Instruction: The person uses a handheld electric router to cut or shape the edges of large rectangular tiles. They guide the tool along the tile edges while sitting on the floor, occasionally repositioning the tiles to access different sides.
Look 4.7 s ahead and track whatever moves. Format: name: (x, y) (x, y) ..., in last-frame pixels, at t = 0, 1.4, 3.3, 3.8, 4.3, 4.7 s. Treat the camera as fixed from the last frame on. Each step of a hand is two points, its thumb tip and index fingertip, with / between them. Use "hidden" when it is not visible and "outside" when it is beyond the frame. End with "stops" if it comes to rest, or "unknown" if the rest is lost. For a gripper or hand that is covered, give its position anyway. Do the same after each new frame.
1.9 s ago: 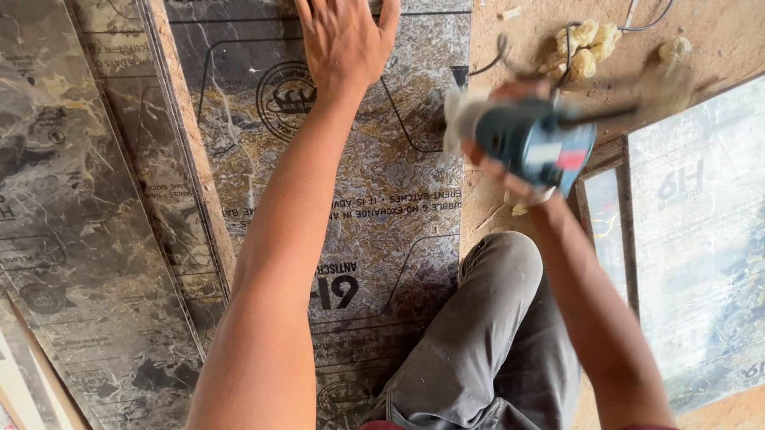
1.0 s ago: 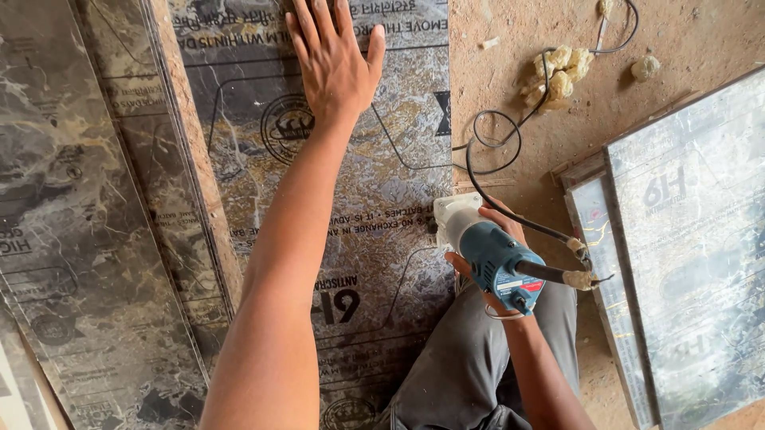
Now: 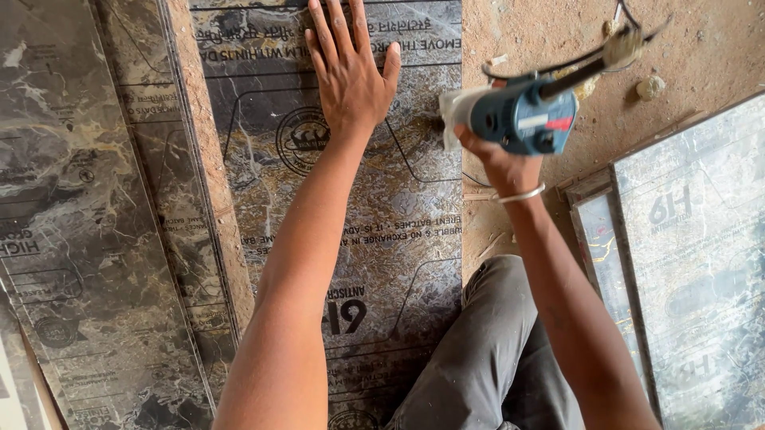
blue corded trim router: (504, 117) hidden hidden hidden hidden (508, 8)
left hand: (391, 40)/outside (395, 32)/outside (399, 32)/outside (416, 28)/outside (404, 36)/outside (396, 50)/(358, 3)

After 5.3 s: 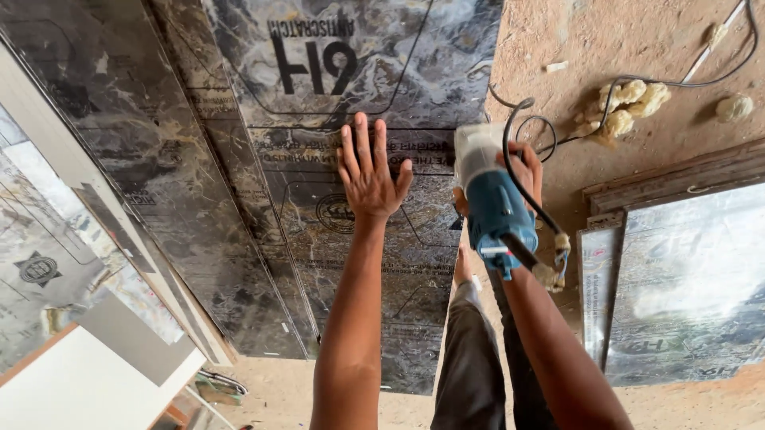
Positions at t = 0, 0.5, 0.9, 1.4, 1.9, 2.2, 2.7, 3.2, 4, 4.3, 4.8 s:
blue corded trim router: (493, 201) (505, 130) (503, 119) (509, 101) (508, 87) (514, 56) (524, 11) outside outside outside outside
left hand: (405, 157)/(378, 119) (409, 148)/(381, 103) outside outside outside outside outside outside outside outside outside
right hand: (446, 199)/(491, 170) (456, 119)/(513, 82) (473, 89)/(517, 61) (462, 98)/(521, 43) (462, 84)/(518, 23) (465, 54)/outside (469, 17)/outside outside outside outside outside

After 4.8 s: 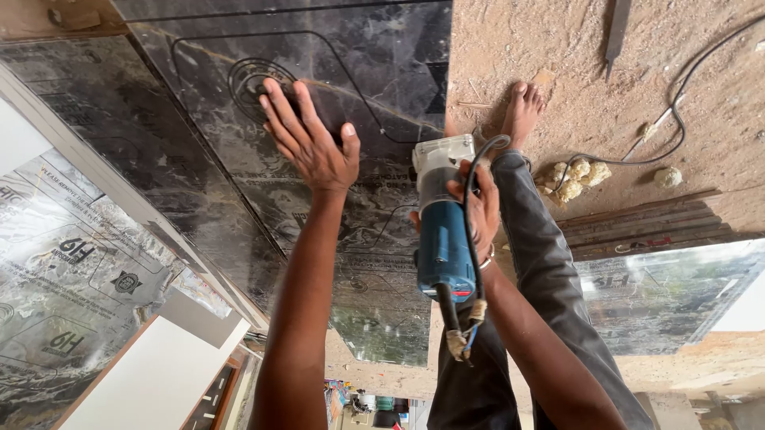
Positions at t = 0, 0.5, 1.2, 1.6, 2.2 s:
blue corded trim router: (445, 222) (454, 213) (473, 190) (489, 172) (514, 107)
left hand: (342, 123)/(294, 85) (346, 120)/(300, 83) (351, 119)/(305, 84) (455, 197)/(407, 165) (461, 167)/(414, 138)
right hand: (412, 211)/(447, 183) (437, 188)/(465, 162) (446, 188)/(467, 159) (441, 187)/(468, 153) (425, 145)/(458, 99)

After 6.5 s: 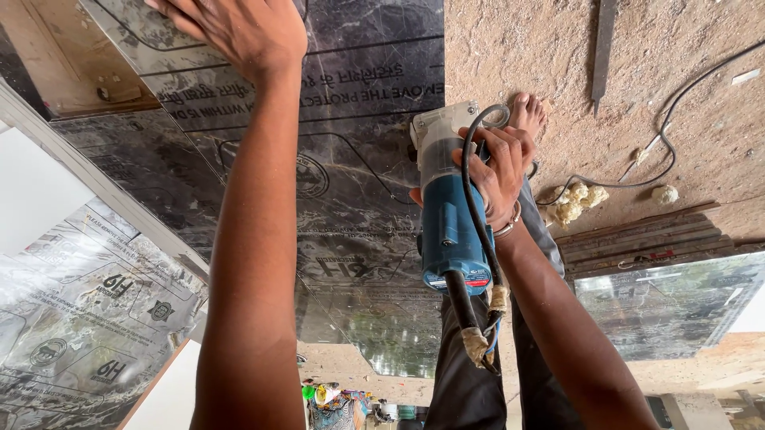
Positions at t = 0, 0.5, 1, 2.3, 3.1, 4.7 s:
blue corded trim router: (452, 205) (458, 177) (475, 140) outside outside outside
right hand: (413, 181)/(460, 150) (413, 143)/(466, 106) (420, 96)/(465, 72) outside outside outside

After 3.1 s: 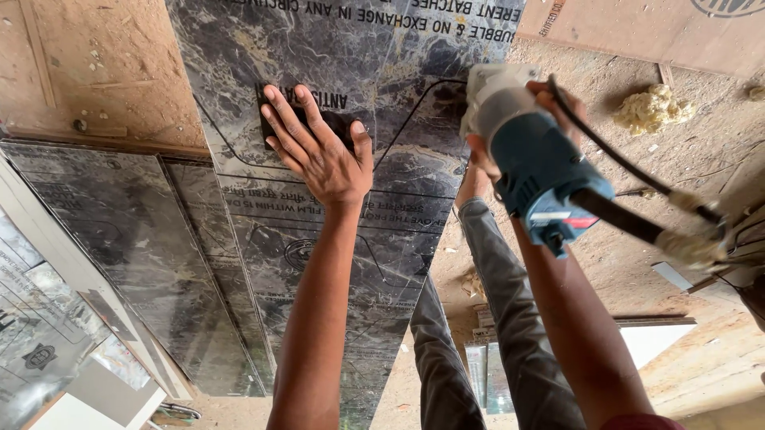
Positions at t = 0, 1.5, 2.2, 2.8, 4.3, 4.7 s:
blue corded trim router: (528, 153) (582, 80) (435, 306) (415, 339) (440, 255) (457, 211)
left hand: (350, 120)/(297, 87) (349, 114)/(293, 82) (325, 112)/(277, 83) (303, 101)/(251, 72) (319, 114)/(265, 80) (335, 117)/(277, 83)
right hand: (467, 112)/(516, 76) (484, 62)/(541, 16) (417, 294)/(444, 274) (409, 318)/(415, 304) (435, 226)/(458, 204) (452, 173)/(481, 148)

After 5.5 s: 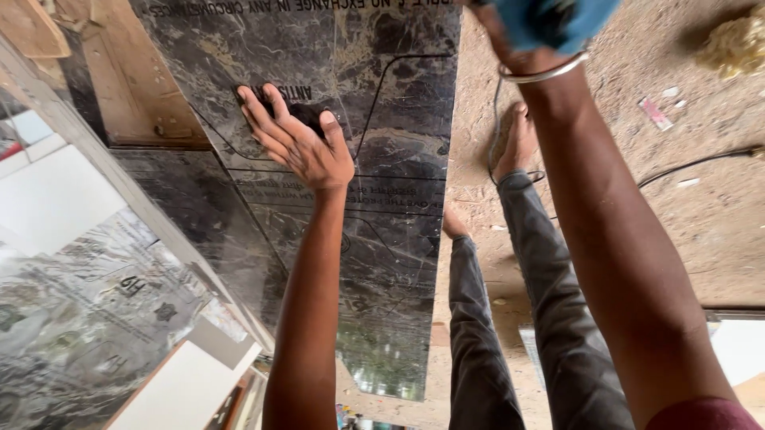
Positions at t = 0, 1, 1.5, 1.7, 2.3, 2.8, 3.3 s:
left hand: (322, 113)/(264, 87) (487, 348)/(428, 275) (491, 391)/(427, 342) (504, 387)/(449, 343) outside outside (454, 410)/(434, 357)

